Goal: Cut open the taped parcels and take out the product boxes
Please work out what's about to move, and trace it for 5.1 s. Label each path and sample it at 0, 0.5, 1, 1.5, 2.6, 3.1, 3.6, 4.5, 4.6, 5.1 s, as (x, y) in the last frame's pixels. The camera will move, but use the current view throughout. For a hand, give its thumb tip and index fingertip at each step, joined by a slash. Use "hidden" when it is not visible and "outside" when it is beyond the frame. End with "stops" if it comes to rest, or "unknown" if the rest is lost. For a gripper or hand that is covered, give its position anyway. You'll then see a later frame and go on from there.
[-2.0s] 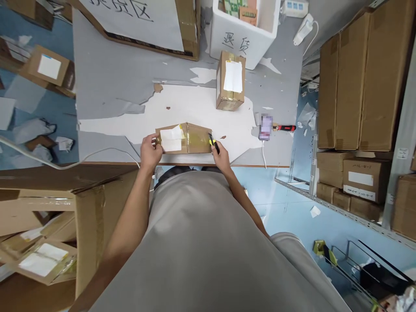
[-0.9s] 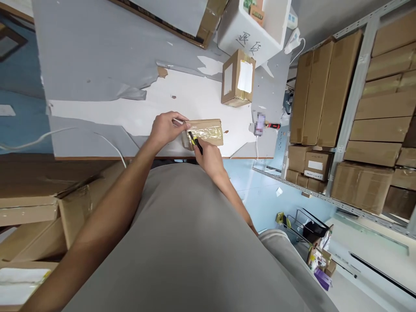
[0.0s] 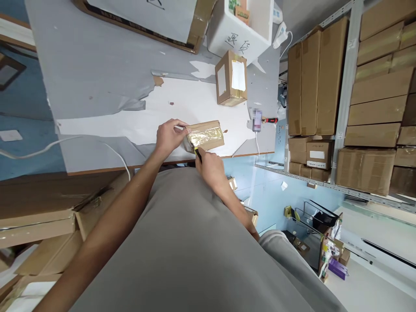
taped cardboard parcel: (204, 136) (208, 133) (206, 133) (208, 134) (202, 140) (190, 146) (215, 136) (218, 142) stops
yellow and black utility knife: (197, 153) (232, 138) (232, 133) (235, 132) (242, 131) (242, 136) stops
left hand: (189, 130)/(188, 127) (212, 135)/(213, 129) (220, 137)/(216, 131) (220, 136)/(217, 129) (200, 147)/(197, 136) (179, 160)/(160, 151) (197, 139)/(188, 135) (213, 151)/(217, 148) (217, 150)/(219, 151) (206, 149)/(205, 146)
right hand: (199, 156)/(197, 153) (226, 142)/(222, 138) (223, 139)/(217, 134) (225, 137)/(219, 133) (233, 135)/(232, 130) unknown

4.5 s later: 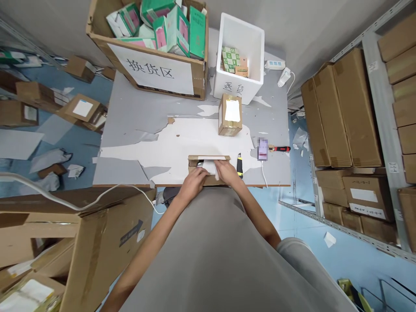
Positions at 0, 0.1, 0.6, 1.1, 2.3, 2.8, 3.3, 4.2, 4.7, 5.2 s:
green and pink product box: hidden hidden (204, 168) (204, 168) (204, 168) (208, 169) (213, 164) (204, 127) (198, 130) (198, 137)
left hand: (203, 177)/(210, 175) (208, 177)/(212, 178) (196, 175)/(198, 172) (200, 176)/(208, 176) (198, 171)/(199, 159) (201, 165)/(202, 160) (200, 172)/(201, 152) (183, 107)/(176, 104) (175, 116)/(171, 114) (176, 125)/(173, 123)
right hand: (216, 166)/(211, 162) (218, 164)/(212, 157) (220, 166)/(217, 161) (223, 168)/(218, 162) (215, 180)/(217, 152) (215, 181)/(217, 153) (216, 178)/(217, 152) (217, 149)/(239, 131) (239, 136)/(243, 128) (237, 136)/(231, 133)

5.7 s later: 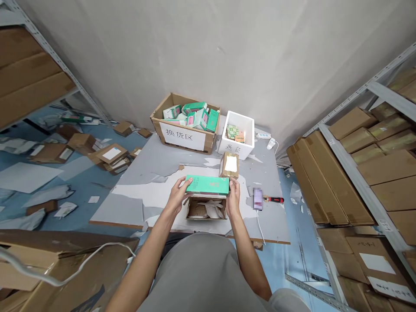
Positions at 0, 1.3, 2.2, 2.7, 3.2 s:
green and pink product box: (207, 185) (216, 182) (216, 183) (200, 185) (180, 107)
left hand: (193, 177)/(189, 178) (217, 198)/(206, 187) (205, 197)/(204, 191) (192, 199)/(190, 193) (172, 118)/(171, 121)
right hand: (231, 181)/(229, 178) (221, 164)/(222, 164) (226, 165)/(226, 166) (210, 165)/(207, 168) (186, 101)/(190, 106)

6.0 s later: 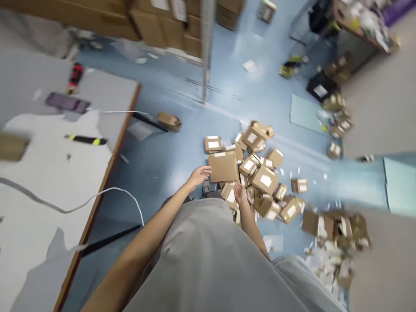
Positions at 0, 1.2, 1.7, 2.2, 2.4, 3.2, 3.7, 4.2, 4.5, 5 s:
taped cardboard parcel with white labels: (12, 146) outside (17, 151) (91, 182) (95, 182) (90, 180) (88, 181) (91, 173) (95, 161) (95, 173)
left hand: (210, 179)/(211, 170) outside outside/(17, 205) (62, 204)/(45, 217) (57, 199)/(44, 206) (39, 213)/(52, 205) (5, 211)/(22, 212) outside/(11, 201) outside/(5, 169) (27, 213)/(34, 213)

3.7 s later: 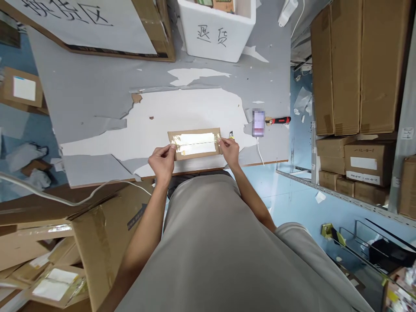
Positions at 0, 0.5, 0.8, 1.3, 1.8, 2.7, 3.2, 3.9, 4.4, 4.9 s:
yellow and black utility knife: (231, 140) (231, 140) (231, 140) (231, 140) (231, 140) (231, 140) (233, 142) (180, 152) (177, 150) (228, 147)
taped cardboard parcel with white labels: (196, 144) (201, 148) (211, 149) (176, 152) (128, 163) (171, 146) (180, 152) (168, 156) (162, 157) (171, 156)
left hand: (173, 145)/(171, 145) (183, 149)/(183, 147) (213, 159)/(212, 152) (173, 153)/(172, 153) (151, 157)/(149, 159) (164, 155)/(163, 152) (168, 157)/(168, 152) (170, 154)/(172, 148) stops
right hand: (217, 137)/(216, 139) (223, 140)/(223, 142) (237, 140)/(234, 142) (216, 142)/(218, 147) (149, 158)/(153, 162) (208, 149)/(212, 152) (229, 147)/(234, 140) (185, 153)/(182, 148) (183, 152)/(180, 149) (218, 150)/(215, 150)

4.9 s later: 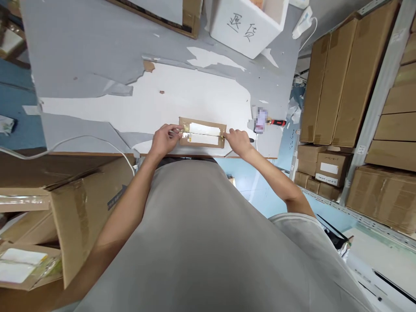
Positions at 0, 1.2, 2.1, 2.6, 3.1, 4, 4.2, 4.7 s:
yellow and black utility knife: (238, 137) (244, 146) (241, 151) (233, 148) (220, 139) (193, 141) (185, 143) (184, 146)
taped cardboard parcel with white labels: (202, 133) (205, 137) (203, 138) (203, 138) (190, 136) (198, 134) stops
left hand: (183, 134)/(183, 129) (186, 135)/(186, 130) (184, 136)/(183, 130) (179, 135)/(180, 130) (163, 132)/(164, 129) (184, 125)/(183, 124) stops
right hand: (229, 138)/(224, 138) (239, 148)/(232, 146) (234, 148)/(228, 149) (232, 149)/(226, 145) (219, 138)/(215, 134) (193, 140)/(192, 133) (184, 145)/(186, 137) (182, 147)/(185, 146)

